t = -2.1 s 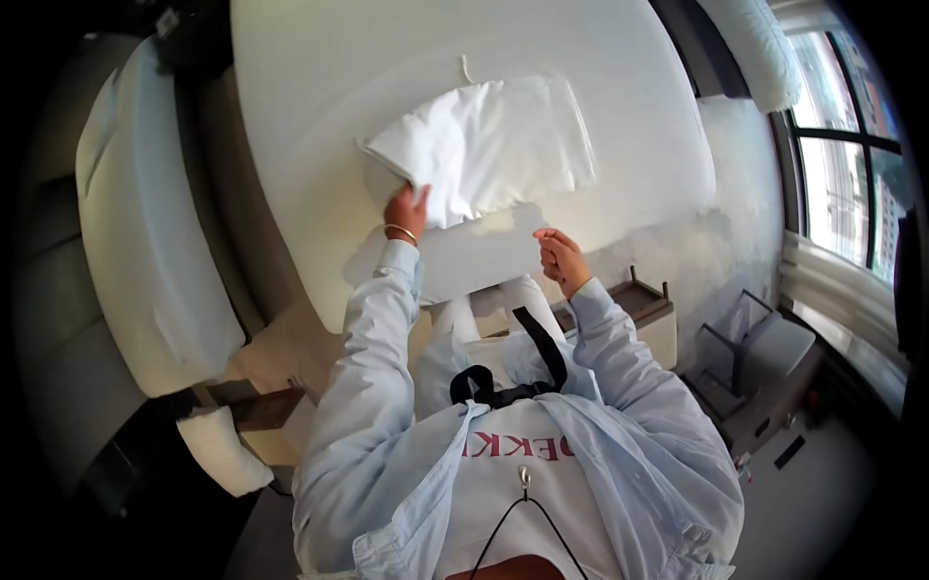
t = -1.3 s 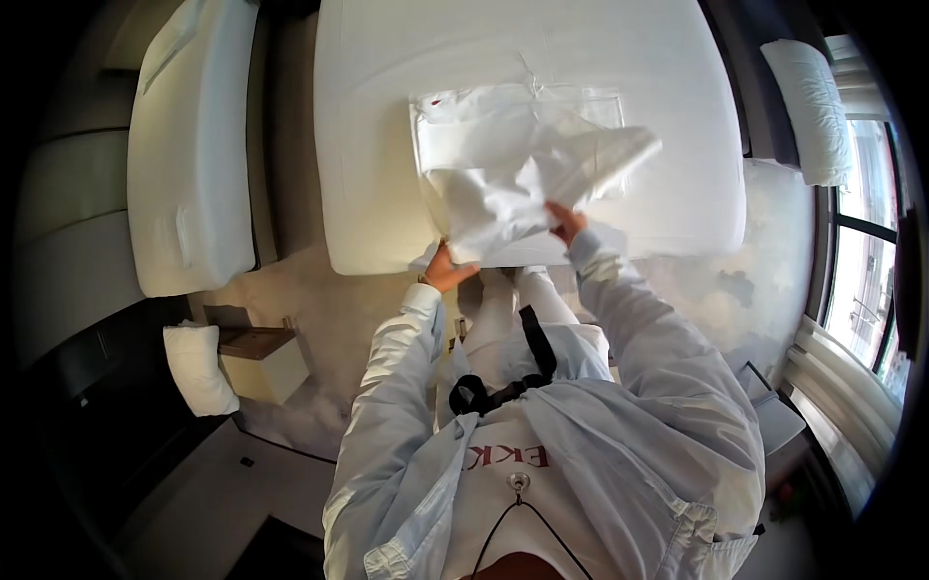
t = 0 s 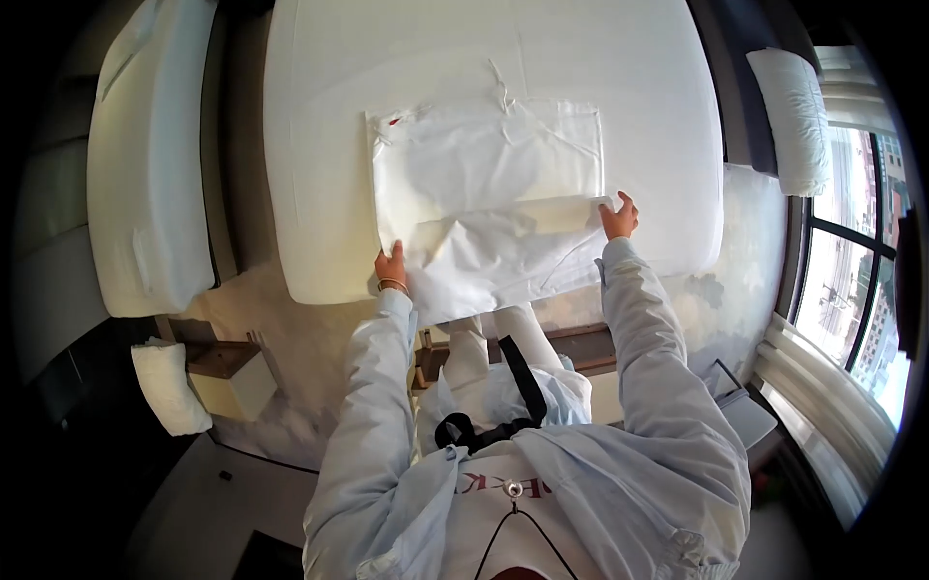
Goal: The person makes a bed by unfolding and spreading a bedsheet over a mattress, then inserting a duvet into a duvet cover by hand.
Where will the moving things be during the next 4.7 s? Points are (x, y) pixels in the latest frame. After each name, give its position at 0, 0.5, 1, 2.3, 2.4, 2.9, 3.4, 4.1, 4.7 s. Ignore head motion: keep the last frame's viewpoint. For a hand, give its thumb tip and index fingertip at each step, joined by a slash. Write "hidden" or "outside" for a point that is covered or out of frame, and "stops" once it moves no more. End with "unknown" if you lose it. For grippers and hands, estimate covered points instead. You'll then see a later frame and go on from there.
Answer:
white bedsheet: (491, 206) (469, 210) (473, 246) (509, 283) (495, 280) (456, 213) (451, 226) (452, 210) (394, 307)
left hand: (406, 237)/(395, 238) (448, 330)/(461, 312) (462, 378)/(465, 360) (450, 373)/(458, 367) (421, 354)/(425, 345) (372, 241)/(363, 232) (360, 245)/(340, 249) (358, 226)/(352, 239) (377, 409)/(374, 399)
right hand: (607, 206)/(624, 196) (599, 227)/(605, 236) (566, 267)/(576, 258) (580, 354)/(589, 341) (559, 349)/(565, 331) (471, 259)/(469, 247) (473, 251)/(472, 238) (520, 201)/(548, 188) (353, 374)/(383, 361)

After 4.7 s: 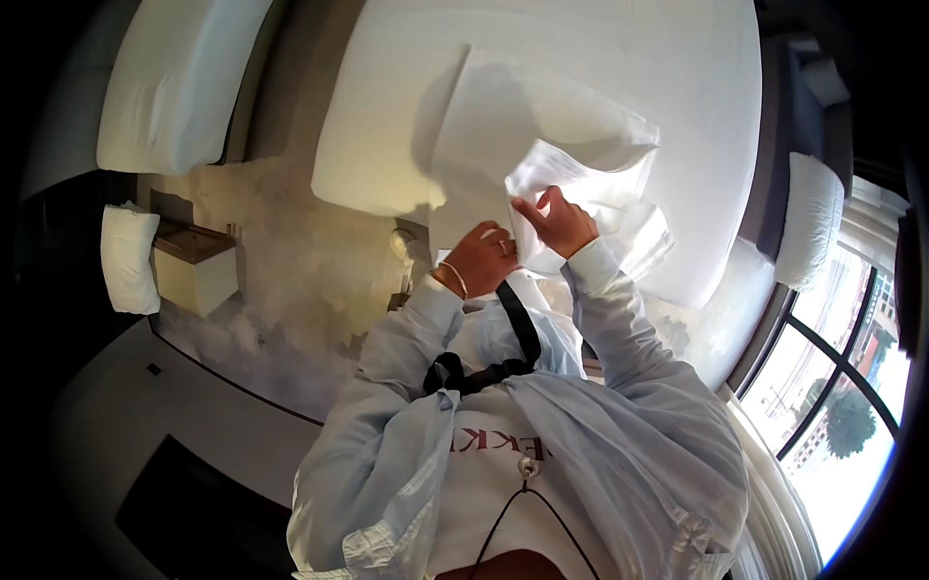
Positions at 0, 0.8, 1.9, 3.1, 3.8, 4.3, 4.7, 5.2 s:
white bedsheet: (549, 171) (357, 216) (136, 99) hidden hidden hidden hidden hidden
left hand: (515, 269)/(514, 255) (211, 304)/(207, 287) (101, 114)/(106, 111) unknown
right hand: (520, 207)/(547, 209) (204, 227)/(219, 212) (128, 54)/(131, 49) unknown

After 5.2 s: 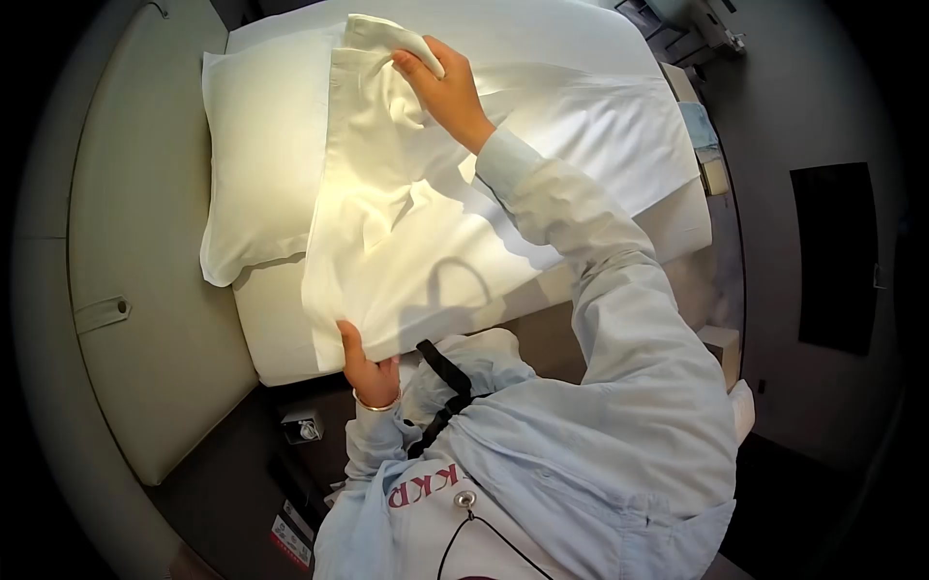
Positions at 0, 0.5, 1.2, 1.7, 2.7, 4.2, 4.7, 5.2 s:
white bedsheet: (457, 210) (237, 451) (367, 176) (463, 134) (463, 134) (689, 88) (714, 74) (678, 147)
left hand: (339, 322)/(370, 301) (217, 468)/(221, 452) (260, 348)/(265, 346) (418, 306)/(431, 297) (717, 217)/(718, 221) (753, 98)/(752, 101) (779, 91)/(779, 91) (738, 141)/(731, 141)
right hand: (399, 57)/(400, 63) (121, 352)/(115, 323) (247, 237)/(232, 207) (708, 262)/(701, 251) (780, 286)/(778, 281) (752, 109)/(747, 110) (790, 87)/(786, 88) (769, 154)/(768, 156)

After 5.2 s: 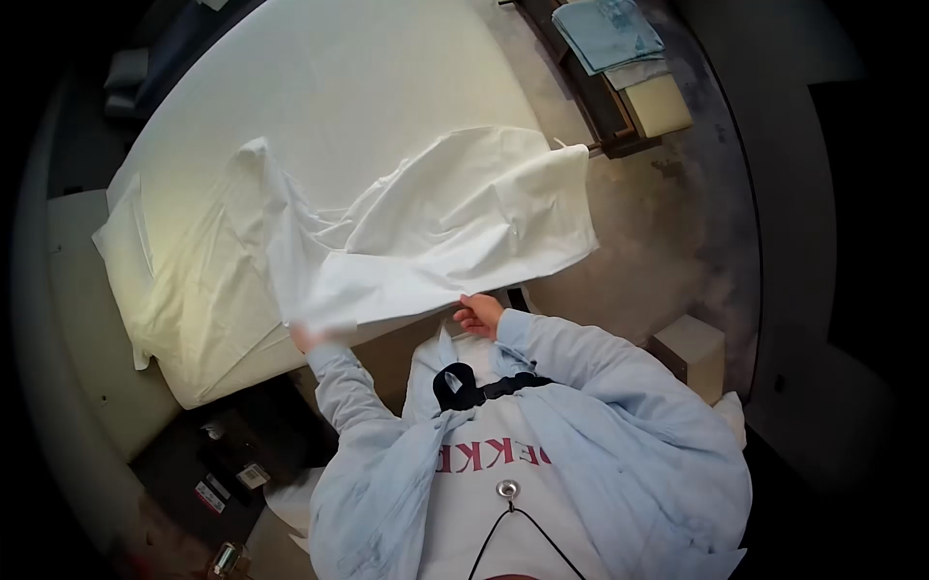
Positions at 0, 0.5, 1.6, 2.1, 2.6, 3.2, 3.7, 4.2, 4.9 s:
white bedsheet: (370, 246) (366, 250) (393, 222) (393, 222) (393, 222) (383, 214) (378, 222) (319, 101) (318, 92)
left hand: (296, 315)/(300, 308) (349, 344)/(351, 329) (756, 178)/(750, 165) outside (641, 52)/(624, 55) (389, 57)/(392, 74) (360, 67)/(368, 70) outside outside
right hand: (462, 297)/(455, 307) (514, 331)/(503, 330) (800, 271)/(797, 268) (776, 22)/(772, 20) outside outside outside/(365, 0) outside outside

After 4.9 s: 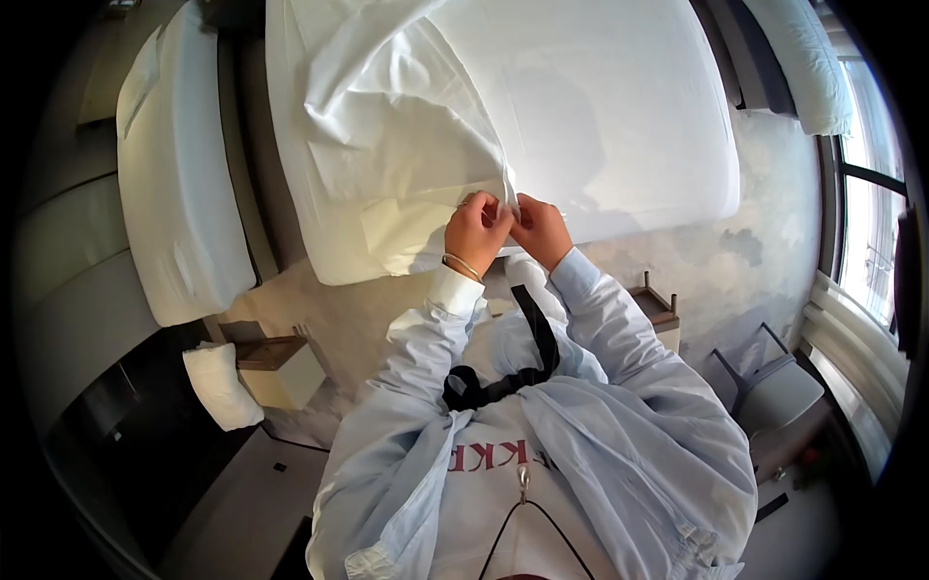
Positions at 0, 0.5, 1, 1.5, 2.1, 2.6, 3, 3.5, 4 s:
white bedsheet: (414, 123) (431, 156) (445, 190) (456, 188) (454, 140) (451, 164) (424, 160) (411, 184) (407, 193)
left hand: (509, 208)/(495, 209) (386, 244)/(392, 233) (283, 331)/(288, 319) (305, 319)/(311, 310) (223, 309)/(232, 303) (395, 291)/(385, 278) (439, 349)/(413, 297) (373, 349)/(366, 331) (390, 383)/(391, 351)
right hand: (504, 216)/(515, 218) (547, 207)/(545, 203) (592, 214)/(593, 201) (552, 226)/(567, 229) (754, 178)/(746, 175) (539, 254)/(533, 259) (380, 349)/(375, 344) (405, 374)/(385, 338) (408, 338)/(395, 311)

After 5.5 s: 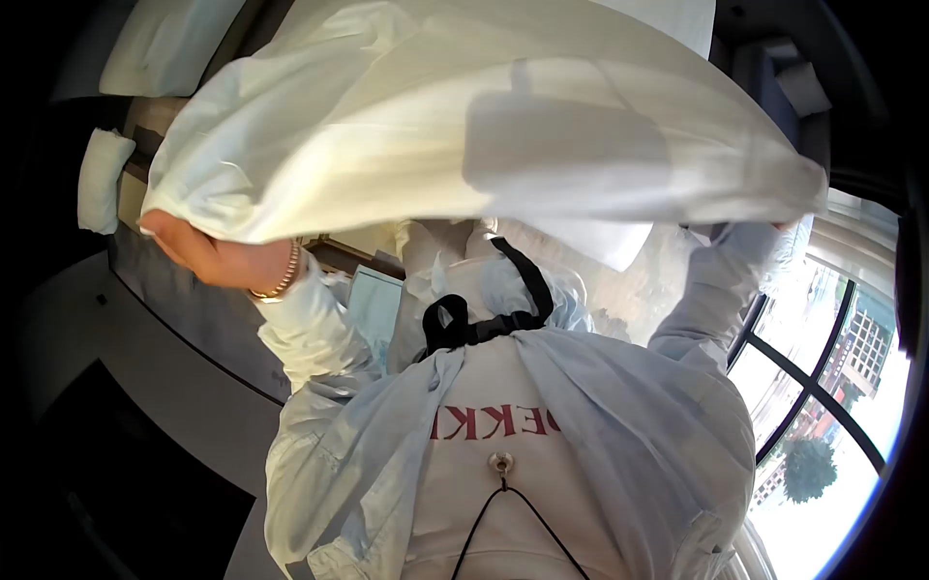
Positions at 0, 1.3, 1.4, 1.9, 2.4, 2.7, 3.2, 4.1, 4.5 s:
white bedsheet: (479, 130) (304, 60) (298, 46) (263, 14) (161, 44) (255, 62) (131, 64) stops
left hand: (162, 224)/(195, 153) (415, 238)/(423, 231) (371, 188)/(382, 179) (347, 55)/(357, 75) (233, 60)/(238, 59) (148, 107)/(150, 107) (274, 138)/(280, 133) (157, 276)/(159, 295) (80, 171)/(76, 189)
right hand: (798, 181)/(799, 169) (442, 167)/(442, 154) (425, 134)/(418, 123) (472, 138)/(465, 127) (427, 141)/(415, 138) (283, 173)/(280, 140) (317, 171)/(316, 155) (219, 83)/(218, 88) (111, 66)/(109, 66)

